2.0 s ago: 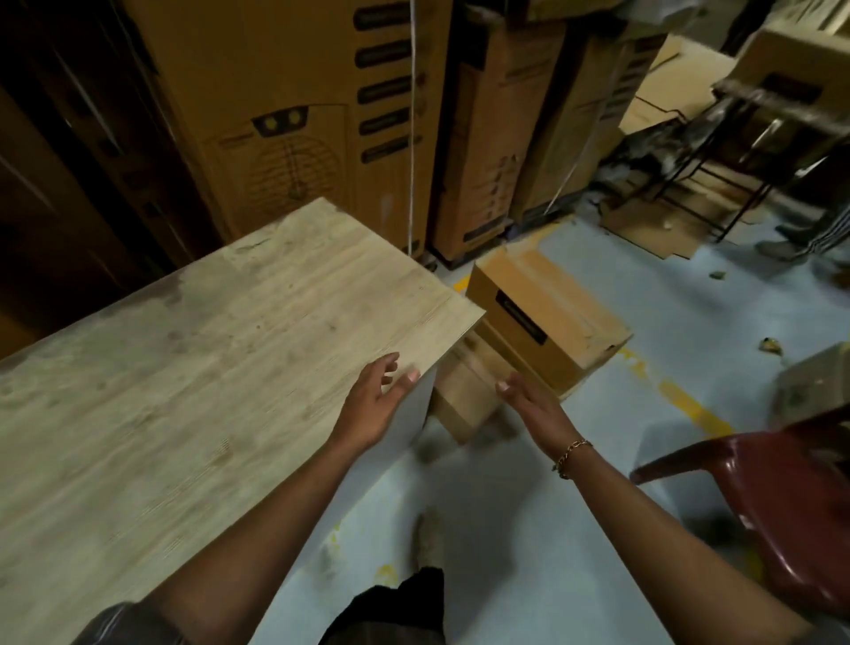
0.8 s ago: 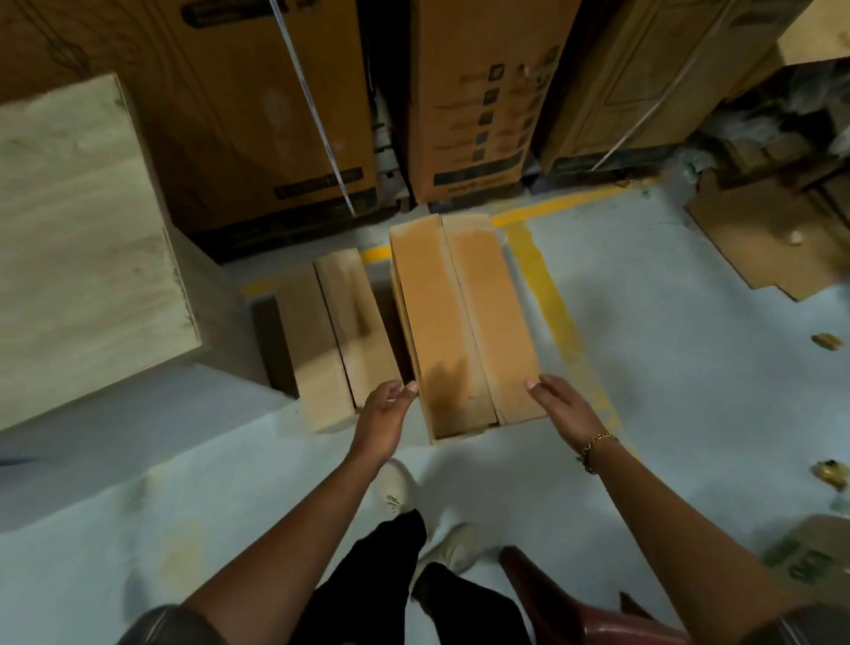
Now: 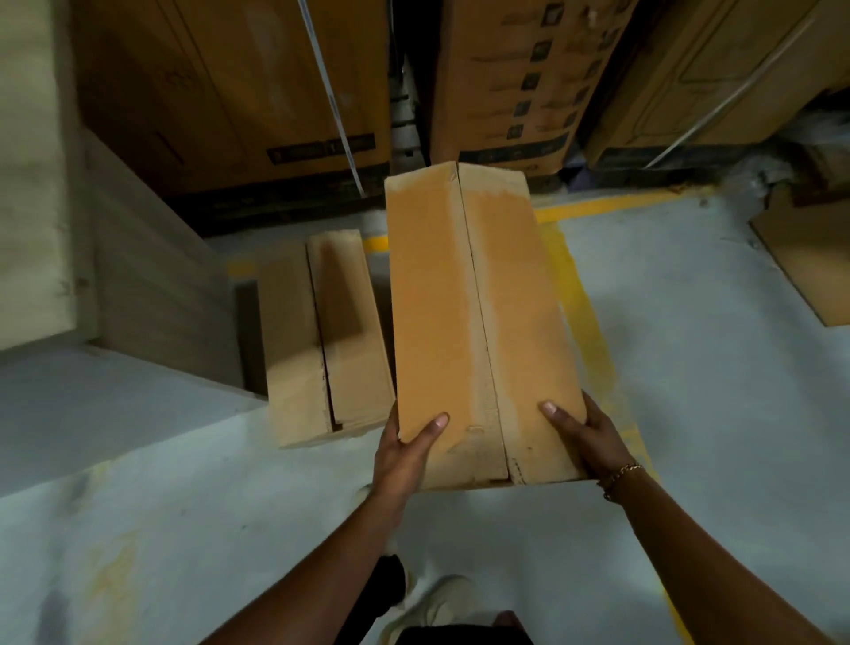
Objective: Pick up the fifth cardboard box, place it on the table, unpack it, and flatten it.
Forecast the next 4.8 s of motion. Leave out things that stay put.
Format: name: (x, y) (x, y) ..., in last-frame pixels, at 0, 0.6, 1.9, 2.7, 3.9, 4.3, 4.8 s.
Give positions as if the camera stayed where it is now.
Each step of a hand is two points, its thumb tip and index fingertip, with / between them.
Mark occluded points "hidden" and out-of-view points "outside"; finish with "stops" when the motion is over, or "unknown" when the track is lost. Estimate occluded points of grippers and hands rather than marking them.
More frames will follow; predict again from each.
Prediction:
orange Crompton cardboard box: (481, 326) (319, 152) outside outside outside outside outside
right hand: (546, 406)/(555, 385) (439, 263)/(465, 213) unknown

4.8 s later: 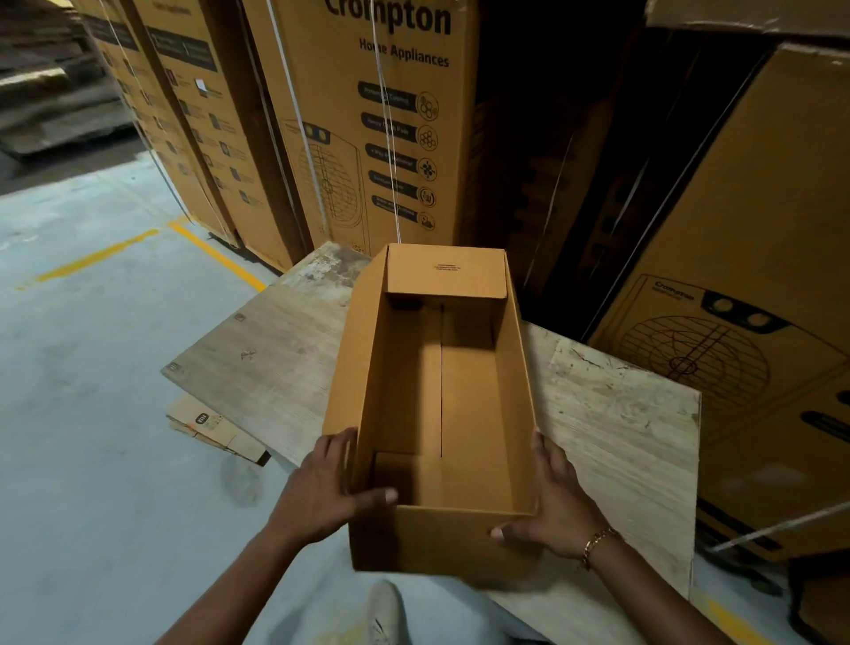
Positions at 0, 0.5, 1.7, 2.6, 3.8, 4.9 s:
orange Crompton cardboard box: (441, 406) (446, 400) (443, 376) (469, 364) (447, 354) (399, 375)
left hand: (395, 487)/(355, 425) (395, 348)/(365, 311) (391, 355)/(374, 312) (385, 450)/(402, 434) (433, 344)/(433, 351) (316, 385)/(297, 362)
right hand: (488, 532)/(541, 424) (463, 311)/(461, 315) (486, 323)/(514, 285) (515, 400)/(536, 352) (488, 416)/(532, 398) (392, 423)/(451, 385)

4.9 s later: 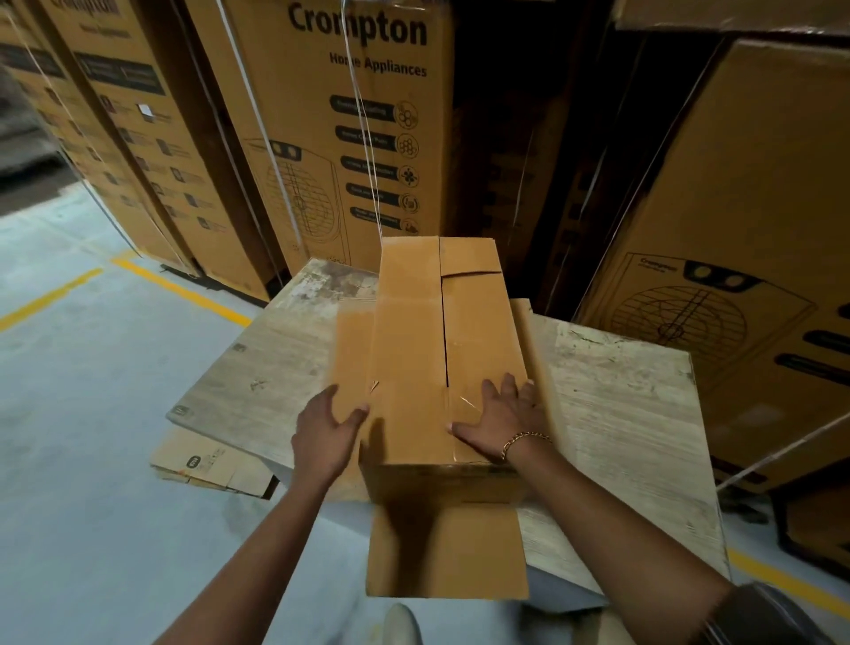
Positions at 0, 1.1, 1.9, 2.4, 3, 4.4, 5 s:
orange Crompton cardboard box: (442, 379) (452, 387) (449, 394) (455, 385) (436, 367) (436, 345) (427, 350)
left hand: (365, 402)/(336, 382) (421, 458)/(433, 384) (411, 443)/(366, 423) (357, 398)/(359, 406) (428, 407)/(424, 366) (324, 362)/(350, 357) (281, 372)/(311, 365)
right hand: (446, 426)/(489, 381) (531, 362)/(533, 374) (525, 371)/(521, 374) (610, 404)/(616, 360) (562, 434)/(561, 419) (540, 424)/(519, 372) (557, 455)/(528, 414)

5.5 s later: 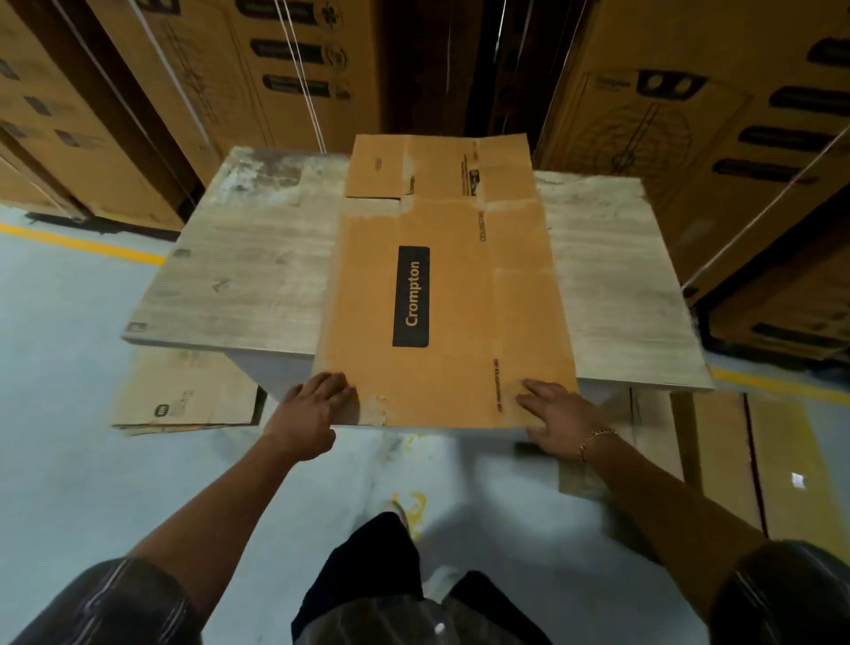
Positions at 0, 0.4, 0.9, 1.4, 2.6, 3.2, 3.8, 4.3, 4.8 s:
orange Crompton cardboard box: (448, 286) (447, 286) (421, 282) (165, 260) outside (90, 296) (166, 340) stops
right hand: (531, 427)/(518, 391) (559, 359)/(571, 380) (559, 342)/(558, 357) (329, 292)/(341, 300) (78, 282)/(97, 294) (157, 337)/(157, 343) (218, 376)/(223, 378) (206, 374)/(226, 373) (101, 313)/(133, 309)

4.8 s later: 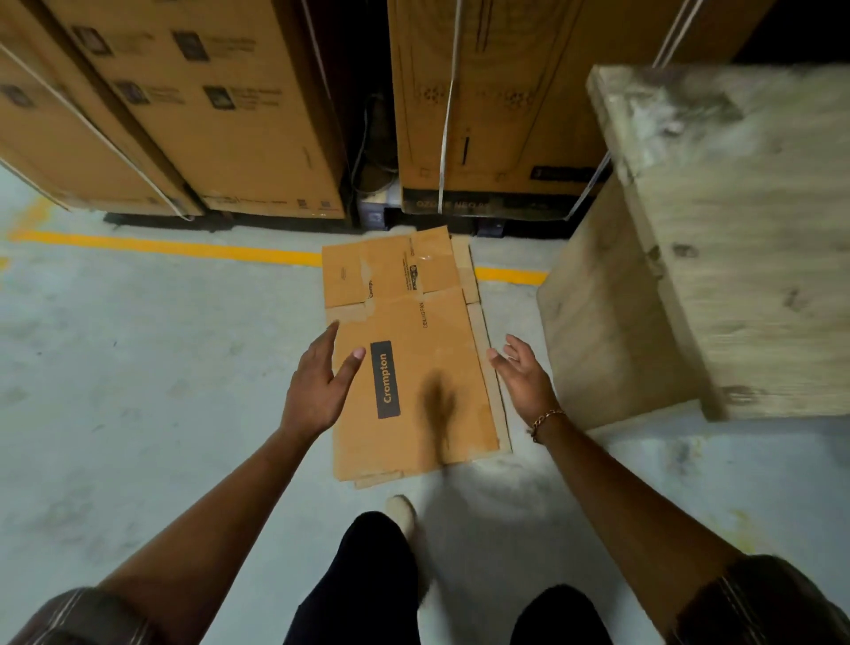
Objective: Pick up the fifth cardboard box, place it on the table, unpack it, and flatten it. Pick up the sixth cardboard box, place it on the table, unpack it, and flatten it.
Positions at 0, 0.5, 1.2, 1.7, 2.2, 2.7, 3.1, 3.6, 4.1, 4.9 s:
left hand: (357, 346)/(333, 320) (653, 114)/(602, 70) outside outside outside outside outside outside outside outside
right hand: (489, 354)/(503, 338) outside outside outside outside outside outside outside outside outside

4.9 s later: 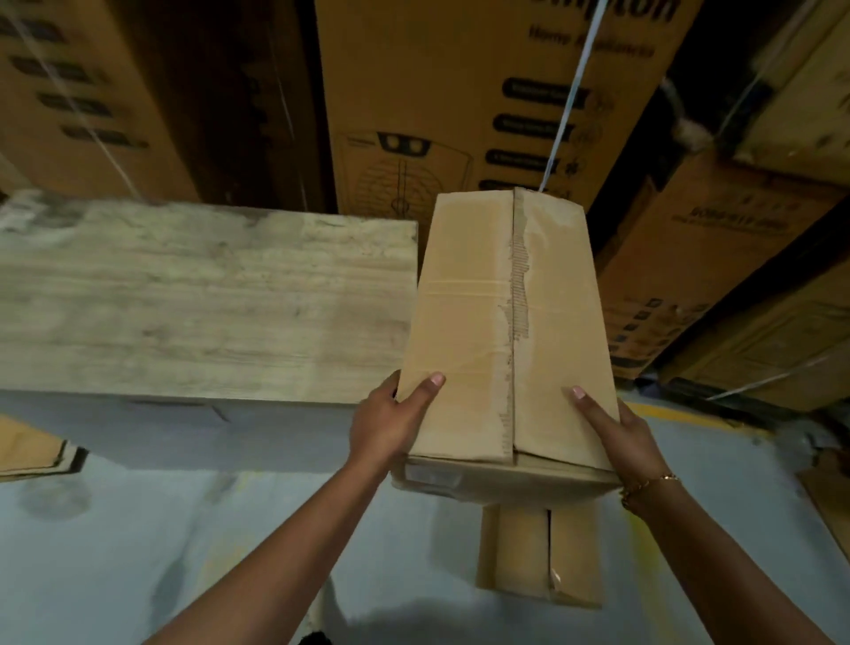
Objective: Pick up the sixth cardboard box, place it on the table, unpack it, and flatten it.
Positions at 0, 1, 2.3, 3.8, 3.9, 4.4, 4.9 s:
pale tan cardboard box with white label: (510, 343) (122, 234) (70, 223) (96, 230) (101, 229) (132, 248) (143, 262)
left hand: (437, 372)/(423, 373) (16, 255)/(35, 273) outside outside/(3, 306) outside/(5, 298) (75, 359)/(11, 285) (80, 272)/(12, 235)
right hand: (578, 389)/(583, 389) (158, 235)/(198, 237) (237, 211)/(259, 167) (129, 184)/(158, 211) (160, 234)/(197, 236) (194, 316)/(229, 239) (178, 280)/(225, 237)

